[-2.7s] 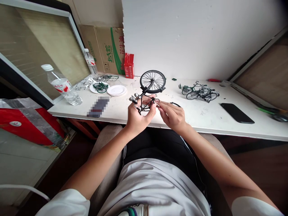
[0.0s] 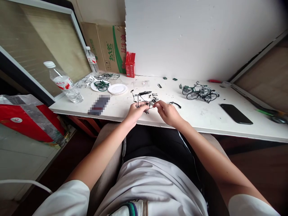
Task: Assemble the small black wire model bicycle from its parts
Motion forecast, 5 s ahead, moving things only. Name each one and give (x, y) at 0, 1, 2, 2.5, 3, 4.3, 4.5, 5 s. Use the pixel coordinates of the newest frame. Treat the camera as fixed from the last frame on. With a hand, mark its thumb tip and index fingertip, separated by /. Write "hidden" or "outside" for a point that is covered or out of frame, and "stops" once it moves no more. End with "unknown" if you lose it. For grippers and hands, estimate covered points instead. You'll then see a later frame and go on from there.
small black screwdriver: (158, 106) (166, 103) (170, 108) stops
left hand: (151, 105)/(150, 105) (146, 101)/(146, 103) (147, 104)/(148, 104) (151, 109)/(151, 105) stops
right hand: (156, 105)/(154, 107) (166, 103)/(166, 106) (159, 100)/(157, 96) (159, 97)/(158, 98) (151, 104)/(151, 104) (151, 105)/(151, 105) (151, 105)/(151, 105) (150, 105)/(152, 101)

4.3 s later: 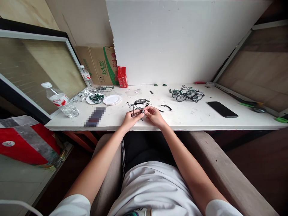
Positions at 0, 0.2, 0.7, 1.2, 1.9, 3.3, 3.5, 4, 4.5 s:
left hand: (145, 114)/(144, 112) (144, 113)/(144, 111) (144, 113)/(143, 110) (144, 113)/(143, 111) (140, 108)/(141, 113) stops

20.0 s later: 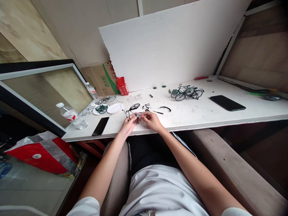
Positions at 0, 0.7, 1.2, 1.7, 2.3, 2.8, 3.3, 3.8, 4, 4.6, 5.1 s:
black model chain guard: hidden hidden hidden hidden hidden (147, 111) (147, 111) (147, 111) (149, 111) (145, 111) (140, 118)
right hand: (141, 116)/(141, 117) (141, 116)/(140, 117) (141, 116)/(140, 117) (141, 116)/(140, 117) (141, 116)/(140, 117) (149, 106)/(148, 105) (145, 114)/(144, 112) (150, 113)/(149, 107) (149, 114)/(151, 113) (148, 112)/(146, 110) (142, 120)/(141, 121)

